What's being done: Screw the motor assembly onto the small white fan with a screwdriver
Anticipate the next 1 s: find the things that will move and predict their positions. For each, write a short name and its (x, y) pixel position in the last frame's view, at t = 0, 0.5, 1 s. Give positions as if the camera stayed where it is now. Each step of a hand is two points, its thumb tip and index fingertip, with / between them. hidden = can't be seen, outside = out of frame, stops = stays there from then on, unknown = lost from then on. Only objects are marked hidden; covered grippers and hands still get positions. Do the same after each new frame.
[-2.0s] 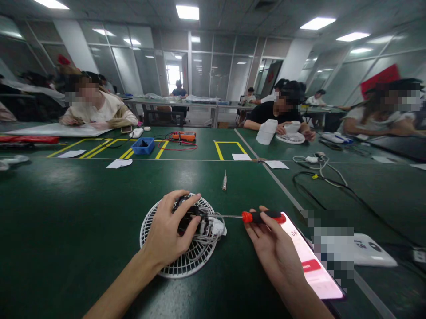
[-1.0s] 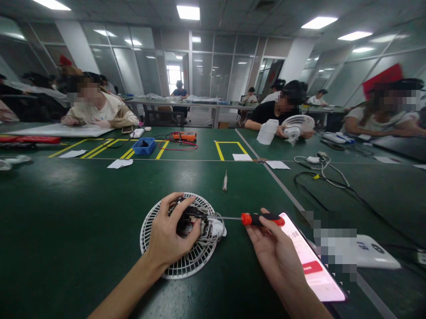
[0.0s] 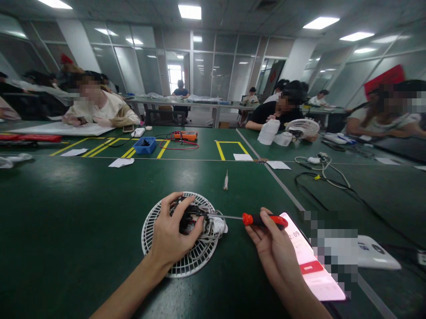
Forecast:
red and black screwdriver: (250, 219) (258, 250) (252, 242)
left hand: (196, 215)/(192, 197) (195, 219)/(173, 198) (210, 233)/(201, 214)
right hand: (260, 210)/(265, 210) (257, 208)/(252, 207) (242, 231)/(241, 214)

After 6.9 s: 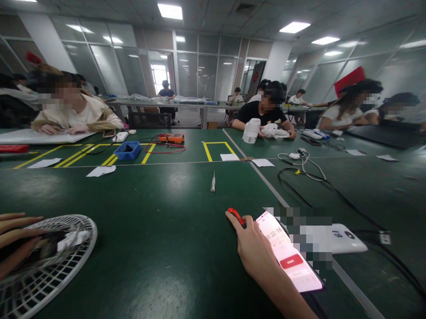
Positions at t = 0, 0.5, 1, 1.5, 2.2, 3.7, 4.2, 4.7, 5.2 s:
small white fan grille with motor assembly: hidden (26, 266) (26, 266) (26, 266) (54, 257) (178, 215) (180, 219) (187, 218) (186, 219)
red and black screwdriver: (238, 220) (235, 220) (247, 239) stops
right hand: (247, 238)/(227, 212) (239, 233)/(225, 213) (226, 232)/(213, 223) (209, 243)/(204, 225) (198, 249)/(203, 223) (213, 242)/(205, 244) (209, 248)/(200, 256) (212, 247)/(204, 256) (213, 249)/(209, 256)

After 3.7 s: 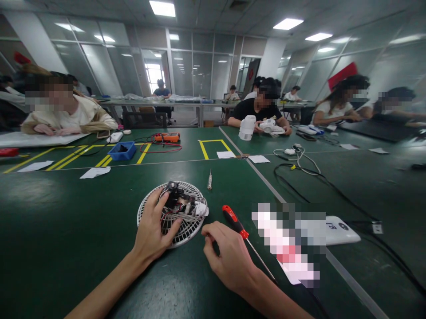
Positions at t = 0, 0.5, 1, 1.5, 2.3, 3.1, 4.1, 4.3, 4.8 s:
small white fan grille with motor assembly: (173, 213) (176, 216) (183, 215) stops
red and black screwdriver: (244, 234) (244, 234) (244, 234) (244, 234) (232, 217) (232, 226) (227, 219) stops
left hand: (178, 218)/(167, 193) (186, 226)/(168, 195) (194, 237)/(200, 225) (196, 244)/(202, 240) (184, 235)/(191, 236) (181, 239)/(186, 243) (172, 229)/(177, 228) stops
right hand: (210, 239)/(202, 240) (206, 245)/(197, 252) (209, 243)/(201, 252) (210, 245)/(206, 252) (228, 223)/(229, 212) (227, 214)/(236, 194) (231, 207)/(239, 210) stops

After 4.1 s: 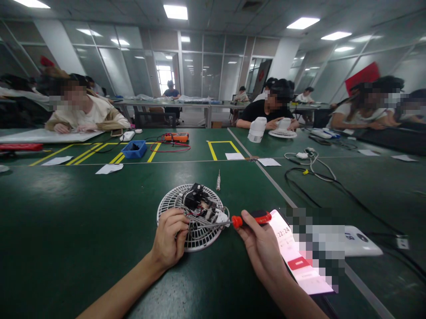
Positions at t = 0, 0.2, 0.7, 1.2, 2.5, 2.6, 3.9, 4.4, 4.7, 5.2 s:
red and black screwdriver: (238, 222) (235, 223) (237, 222) (234, 221) (242, 218) (242, 218) (242, 216) (245, 215) stops
left hand: (182, 228)/(188, 228) (183, 229)/(188, 229) (183, 228)/(187, 229) (180, 227)/(185, 226) (190, 217)/(198, 210) (189, 219)/(198, 215) (196, 217)/(201, 211) (194, 216)/(201, 209) (197, 216)/(200, 213) (196, 213)/(196, 215)
right hand: (242, 210)/(250, 214) (241, 210)/(248, 214) (242, 210)/(249, 214) (240, 215)/(248, 211) (249, 213)/(256, 214) (248, 212)/(254, 213) (248, 210)/(254, 212) (251, 209)/(258, 210) (250, 209)/(258, 211) (252, 210)/(261, 210)

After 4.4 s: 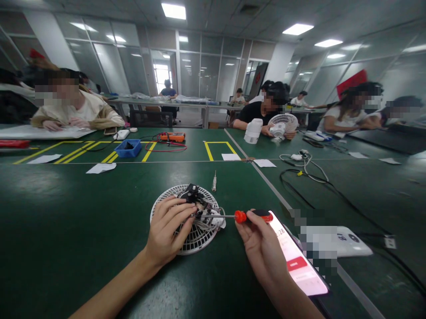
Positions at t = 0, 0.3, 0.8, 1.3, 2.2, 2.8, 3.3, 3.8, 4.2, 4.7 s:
left hand: (189, 217)/(196, 210) (192, 217)/(195, 215) (190, 214)/(191, 217) (190, 214)/(187, 220) (191, 218)/(193, 218) (187, 222)/(192, 219) (195, 225)/(199, 223) (196, 227)/(201, 225) (190, 214)/(177, 185) (186, 212)/(179, 197)

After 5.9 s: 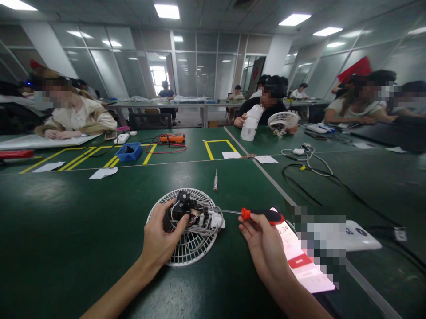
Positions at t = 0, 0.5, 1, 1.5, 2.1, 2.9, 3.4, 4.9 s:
left hand: (185, 214)/(177, 202) (187, 215)/(177, 197) (195, 209)/(190, 186) (193, 211)/(190, 189) (192, 212)/(196, 195) (192, 211)/(193, 193) (194, 211)/(192, 193) (194, 212)/(191, 190)
right hand: (248, 212)/(253, 215) (250, 205)/(256, 210) (260, 210)/(261, 208) (264, 212)/(266, 206) (261, 212)/(262, 204) (256, 208)/(256, 203) (258, 209)/(255, 203) (251, 212)/(255, 210)

